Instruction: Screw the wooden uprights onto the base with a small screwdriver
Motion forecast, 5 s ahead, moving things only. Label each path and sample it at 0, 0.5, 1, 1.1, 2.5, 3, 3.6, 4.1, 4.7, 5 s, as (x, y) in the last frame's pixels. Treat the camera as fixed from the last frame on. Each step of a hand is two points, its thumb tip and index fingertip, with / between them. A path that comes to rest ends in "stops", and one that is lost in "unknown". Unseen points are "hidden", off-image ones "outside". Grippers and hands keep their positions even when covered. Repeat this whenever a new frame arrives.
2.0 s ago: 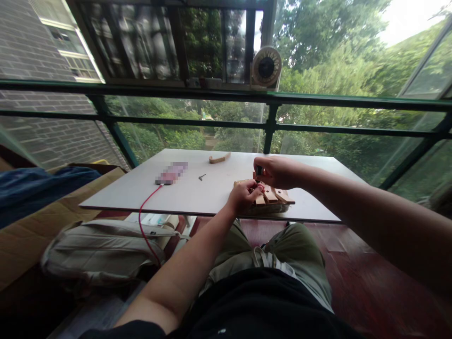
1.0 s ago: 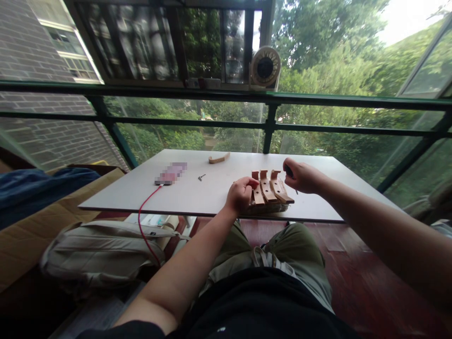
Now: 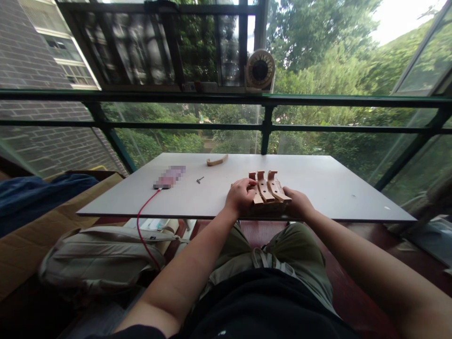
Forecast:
left hand: (253, 191)/(257, 186) (252, 185)/(256, 182) (201, 182)/(194, 177) (202, 182)/(197, 179) (267, 181)/(264, 178) (267, 184)/(265, 183) (266, 185)/(264, 186) (264, 186)/(262, 189) (261, 186)/(260, 188) (260, 186)/(259, 187)
right hand: (280, 203)/(280, 197) (281, 201)/(284, 197) (284, 199)/(285, 196) (285, 199)/(285, 197) (288, 199)/(291, 196) (290, 198)/(292, 197) (290, 198)/(291, 197) stops

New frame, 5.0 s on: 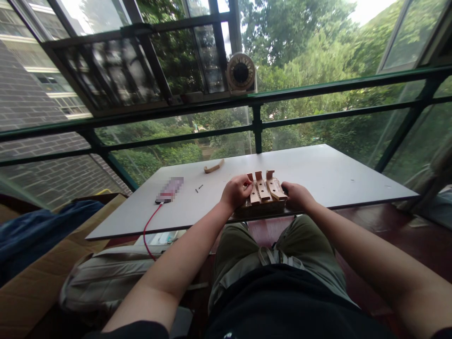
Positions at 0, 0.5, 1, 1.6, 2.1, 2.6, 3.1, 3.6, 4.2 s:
small dark-handled screwdriver: (285, 190) (285, 190) (285, 190) (264, 141) (246, 154) (245, 163) (247, 162) (244, 168) (242, 170)
right hand: (282, 195)/(282, 192) (282, 195)/(282, 192) (282, 195)/(282, 193) (264, 149)/(260, 147) (240, 153)/(242, 153) (242, 165)/(243, 163) (245, 167)/(241, 160) (247, 169)/(241, 168) (243, 172)/(239, 170)

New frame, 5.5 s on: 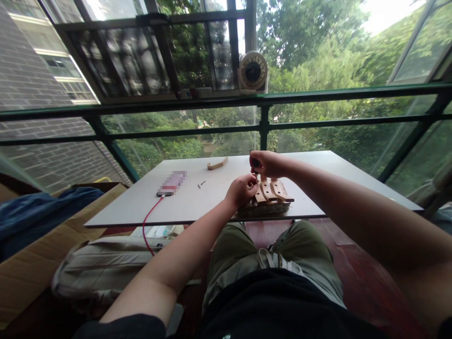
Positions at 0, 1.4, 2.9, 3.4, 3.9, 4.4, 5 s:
left hand: (257, 186)/(257, 185) (261, 177)/(259, 178) (258, 179)/(258, 180) (258, 179)/(259, 177) (258, 179)/(259, 178) (258, 180)/(260, 180) (257, 185)/(259, 184)
right hand: (257, 170)/(253, 168) (257, 165)/(258, 161) (256, 165)/(258, 167) (252, 163)/(261, 165) (259, 162)/(256, 164) (256, 161)/(265, 166) (256, 162)/(259, 160)

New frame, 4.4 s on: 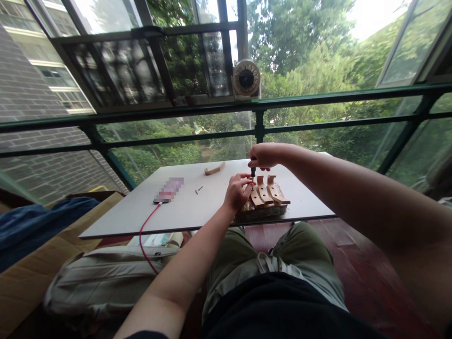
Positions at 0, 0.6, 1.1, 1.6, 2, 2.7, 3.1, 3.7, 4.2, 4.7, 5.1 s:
small dark-handled screwdriver: (253, 169) (252, 169) (254, 162) (263, 165) (267, 168) (267, 168) (267, 169) (268, 169) (266, 167) (262, 172) (260, 170)
right hand: (249, 167)/(258, 170) (249, 168)/(253, 165) (253, 157)/(257, 157) (270, 154)/(270, 159) (276, 158)/(275, 163) (278, 158)/(276, 163) (278, 158)/(276, 163) (278, 158)/(277, 163) (269, 157)/(271, 159) (261, 165)/(262, 165) (257, 168)/(258, 165)

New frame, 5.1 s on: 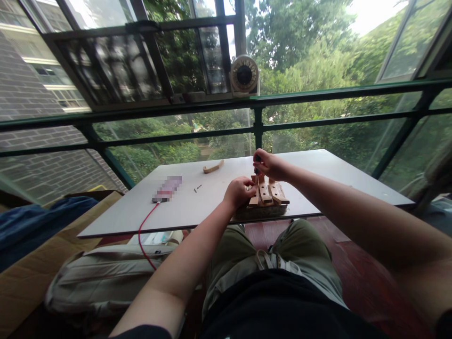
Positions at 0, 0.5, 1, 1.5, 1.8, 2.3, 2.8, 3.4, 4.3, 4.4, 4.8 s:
right hand: (255, 165)/(255, 163) (254, 163)/(257, 161) (253, 162)/(256, 161) (255, 167)/(247, 159) (254, 168)/(248, 165) (252, 167)/(254, 166) (247, 167)/(253, 165) (250, 167)/(251, 167) (248, 168)/(250, 164) (252, 169)/(247, 163) (249, 168)/(251, 166)

